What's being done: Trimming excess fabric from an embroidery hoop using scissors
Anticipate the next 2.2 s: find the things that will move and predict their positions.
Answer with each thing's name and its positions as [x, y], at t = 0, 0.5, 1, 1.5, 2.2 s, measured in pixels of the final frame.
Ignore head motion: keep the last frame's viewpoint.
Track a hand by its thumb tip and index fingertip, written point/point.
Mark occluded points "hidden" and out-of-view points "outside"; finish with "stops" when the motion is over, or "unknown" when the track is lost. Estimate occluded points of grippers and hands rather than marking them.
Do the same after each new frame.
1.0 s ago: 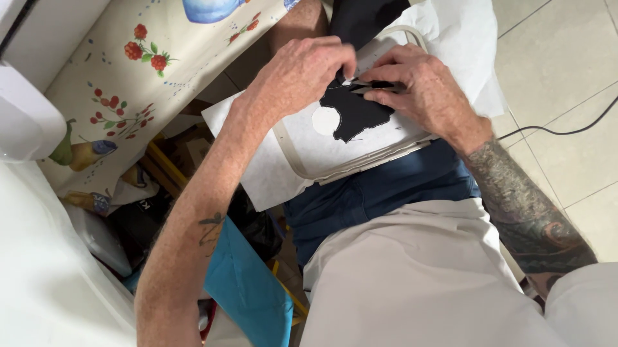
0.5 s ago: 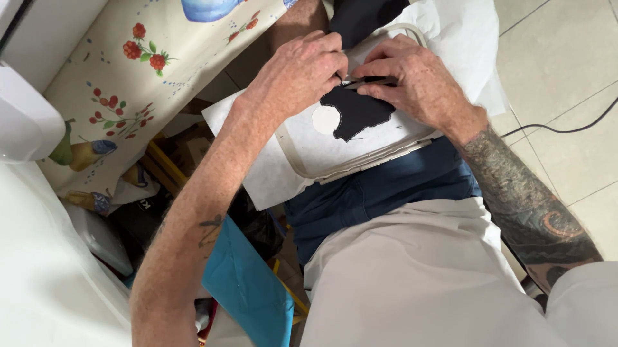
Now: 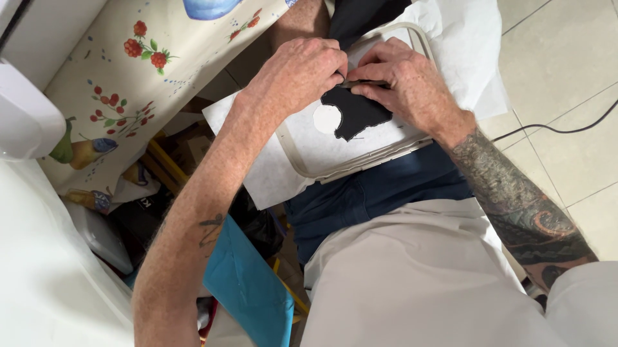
small black thread scissors: [365, 84] [366, 85] [360, 86] [362, 87] [351, 88]
right hand: [352, 92]/[346, 78] [354, 97]/[350, 76] [346, 94]/[342, 78] [348, 93]/[345, 78] [337, 95]/[336, 80]

